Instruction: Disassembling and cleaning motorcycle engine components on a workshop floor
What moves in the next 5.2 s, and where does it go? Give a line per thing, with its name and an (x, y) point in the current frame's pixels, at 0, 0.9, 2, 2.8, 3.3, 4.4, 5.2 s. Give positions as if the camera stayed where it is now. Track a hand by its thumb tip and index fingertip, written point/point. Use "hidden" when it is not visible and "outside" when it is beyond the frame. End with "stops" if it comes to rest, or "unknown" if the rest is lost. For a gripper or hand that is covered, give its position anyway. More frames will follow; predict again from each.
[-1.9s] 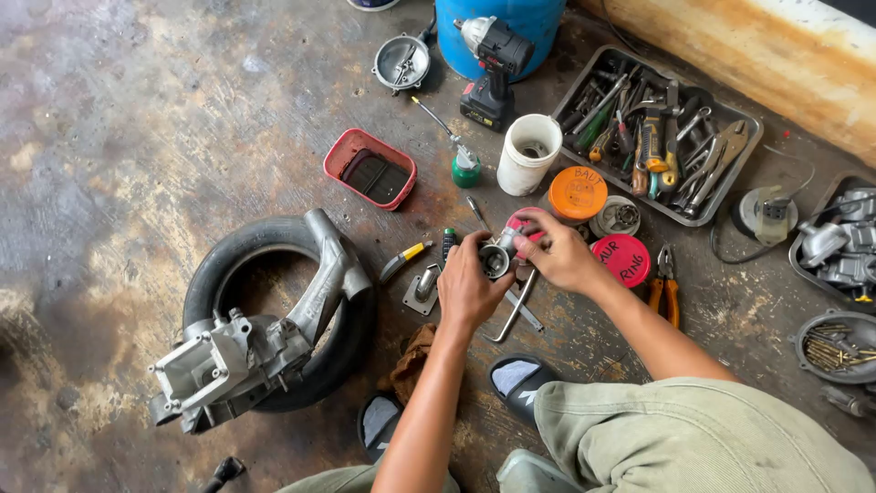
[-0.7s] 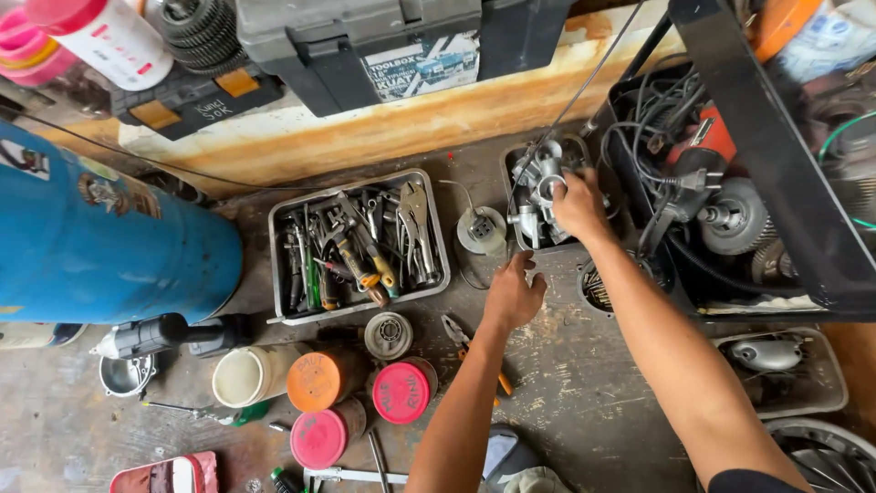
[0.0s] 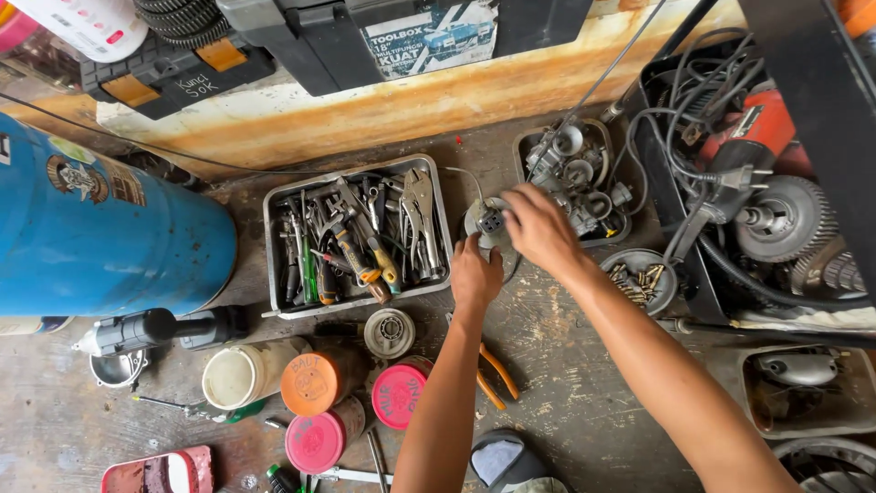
round gray extension cord reel: (489, 223) (483, 225) (381, 376) outside (263, 451) outside hidden
left hand: (496, 253)/(481, 237) (473, 253)/(465, 234) (212, 477)/(321, 403) outside outside outside unknown
right hand: (506, 210)/(501, 194) (468, 231)/(493, 169) outside outside outside outside unknown

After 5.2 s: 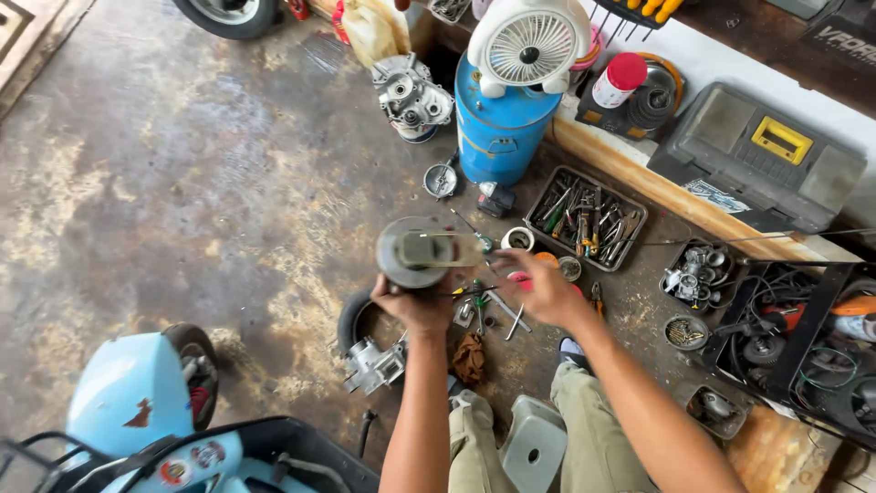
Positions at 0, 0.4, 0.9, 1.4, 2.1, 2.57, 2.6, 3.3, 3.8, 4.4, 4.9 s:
round gray extension cord reel: (416, 253) (344, 246) (347, 216) (320, 80) (306, 70) (317, 112) (317, 113) (295, 13) outside outside (329, 22)
left hand: (376, 276)/(400, 240) (295, 259)/(309, 214) (288, 245)/(326, 183) (272, 82)/(315, 76) (289, 64)/(313, 74) (304, 115)/(319, 121) (303, 115)/(318, 121) (281, 14)/(303, 10) outside outside (330, 35)/(321, 32)
right hand: (503, 287)/(496, 259) (532, 249)/(537, 256) (616, 176)/(624, 178) (508, 117)/(534, 111) (434, 115)/(451, 123) (433, 141)/(444, 132) (433, 140)/(445, 131) (464, 37)/(493, 27) outside outside (341, 26)/(361, 54)

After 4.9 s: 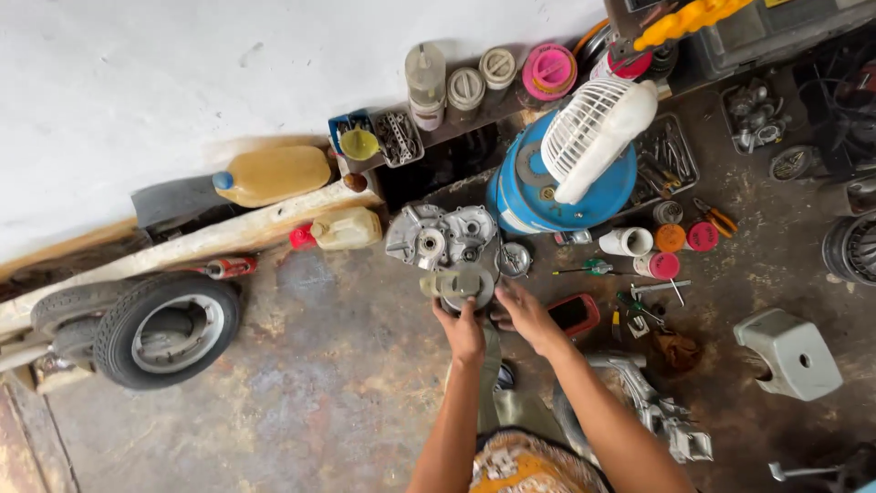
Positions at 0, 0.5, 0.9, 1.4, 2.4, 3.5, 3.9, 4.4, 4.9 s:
round gray extension cord reel: (464, 288) (505, 307) (489, 287) (473, 286) stops
gray fan cord with plug: hidden hidden hidden hidden hidden hidden (744, 82) (799, 61) outside
left hand: (468, 294)/(435, 293) (511, 325)/(487, 311) (481, 292)/(475, 286) (471, 295)/(456, 285) (564, 378)/(572, 380) (800, 146)/(782, 148) (784, 97)/(773, 101) (775, 115)/(772, 116) (821, 130)/(807, 133)
right hand: (498, 285)/(506, 279) (514, 302)/(524, 298) (489, 288)/(500, 278) (477, 292)/(485, 281) (617, 412)/(604, 412) (825, 136)/(830, 127) (742, 103)/(743, 89) (785, 60)/(786, 56) outside

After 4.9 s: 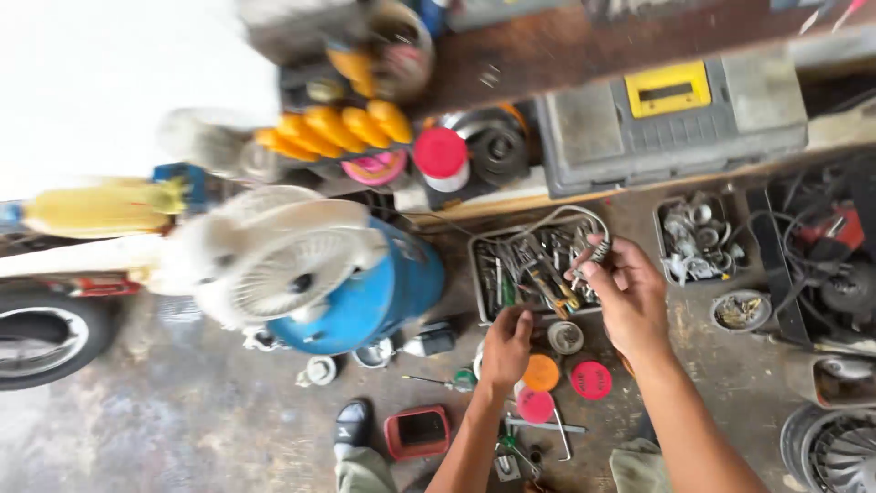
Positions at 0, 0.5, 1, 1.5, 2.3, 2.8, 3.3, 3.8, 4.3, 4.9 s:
gray fan cord with plug: (595, 252) hidden (56, 61) hidden outside outside outside (201, 482) (248, 413) (284, 406)
left hand: (526, 315)/(529, 311) (338, 287)/(247, 135) unknown

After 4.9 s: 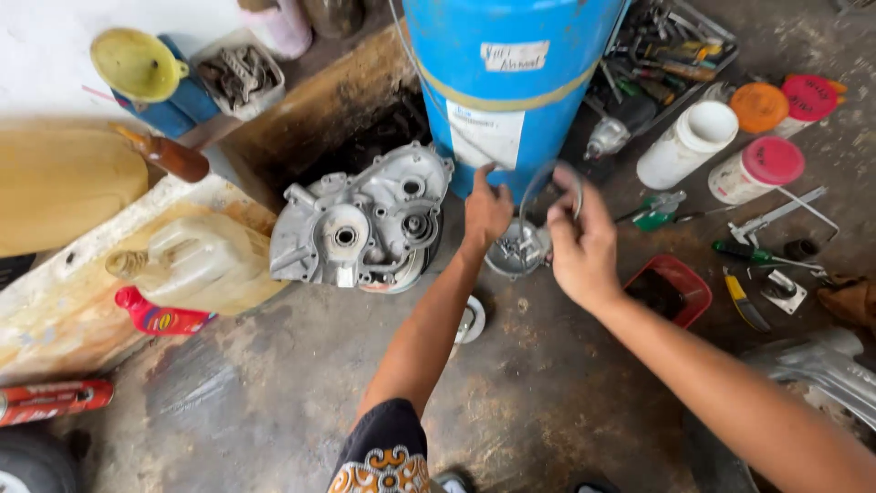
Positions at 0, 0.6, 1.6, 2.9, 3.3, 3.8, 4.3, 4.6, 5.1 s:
round gray extension cord reel: (468, 319) (461, 311) (466, 317) (448, 318) (463, 313) stops
gray fan cord with plug: (543, 233) (483, 261) (480, 299) (451, 306) (469, 309) stops
left hand: (502, 188)/(492, 167) (435, 315)/(430, 297) (451, 353)/(450, 292) (454, 343)/(438, 293) (439, 319)/(430, 302) (433, 326)/(489, 331) (538, 318)/(542, 325) (626, 344)/(622, 342) (703, 326)/(691, 334)
right hand: (558, 209)/(559, 173) (481, 253)/(486, 251) (486, 288)/(493, 289) (450, 312)/(464, 307) (482, 285)/(489, 299) (467, 356)/(454, 318) (552, 318)/(543, 308) (649, 351)/(651, 350) (763, 337)/(763, 338)

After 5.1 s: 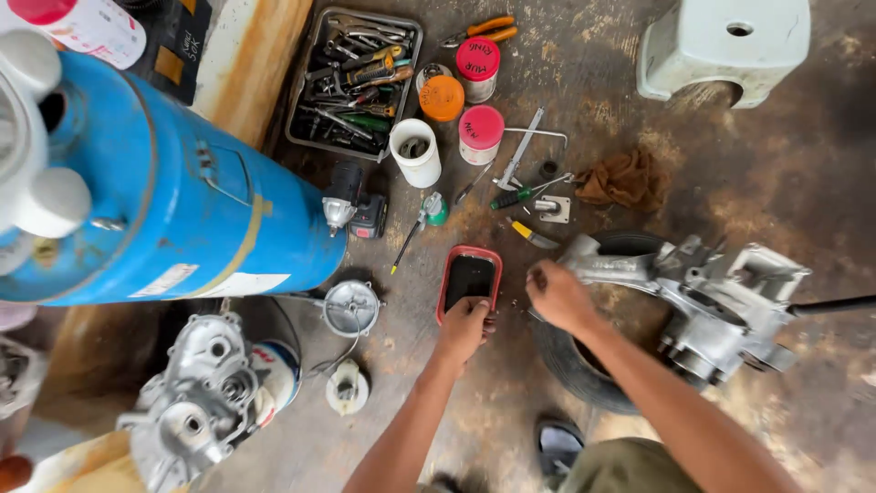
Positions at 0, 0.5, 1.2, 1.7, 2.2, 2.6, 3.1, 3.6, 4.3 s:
jar with orange lid: (441, 99) (441, 99) (441, 99) (441, 99) (441, 99) (441, 99) (465, 59) outside outside
left hand: (486, 305)/(490, 307) (504, 416)/(531, 420) outside outside outside outside outside outside outside
right hand: (529, 283)/(533, 279) (605, 368)/(596, 349) outside outside outside outside (485, 3)/(437, 28) outside outside

